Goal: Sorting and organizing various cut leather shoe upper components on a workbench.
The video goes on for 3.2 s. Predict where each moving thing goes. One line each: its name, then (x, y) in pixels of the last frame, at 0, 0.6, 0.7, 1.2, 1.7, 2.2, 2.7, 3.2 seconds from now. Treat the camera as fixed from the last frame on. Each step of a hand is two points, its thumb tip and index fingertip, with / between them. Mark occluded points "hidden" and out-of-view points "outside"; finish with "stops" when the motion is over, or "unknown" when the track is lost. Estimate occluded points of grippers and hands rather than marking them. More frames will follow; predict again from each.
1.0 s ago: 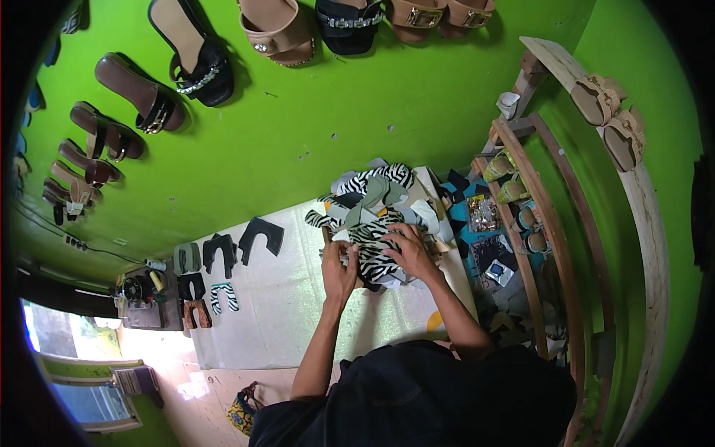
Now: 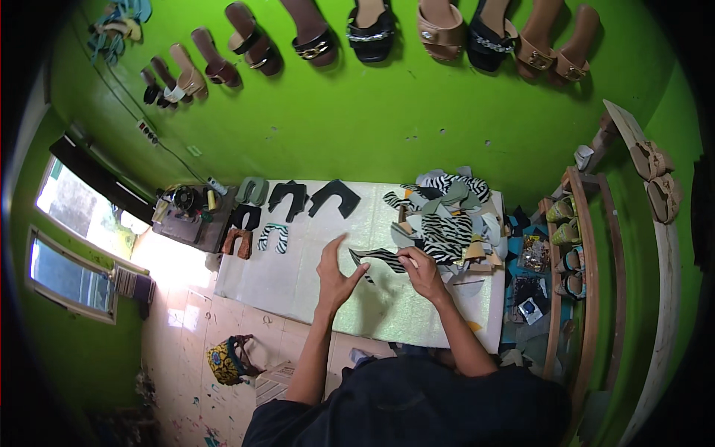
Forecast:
black-and-white zebra-print shoe upper: (382, 257) (292, 287) (279, 289) (253, 275) (252, 246) (266, 233) (277, 232) (282, 230)
left hand: (363, 263)/(346, 240) (283, 312)/(284, 299) (275, 317)/(273, 305) (249, 301)/(238, 292) (240, 275)/(241, 265) (249, 257)/(253, 248) (258, 251)/(262, 244) (265, 247)/(268, 240)
right hand: (402, 259)/(401, 257) (308, 297)/(307, 295) (298, 297)/(298, 294) (274, 289)/(269, 276) (274, 267)/(267, 252) (277, 258)/(275, 243) (281, 257)/(282, 246) (287, 251)/(289, 240)

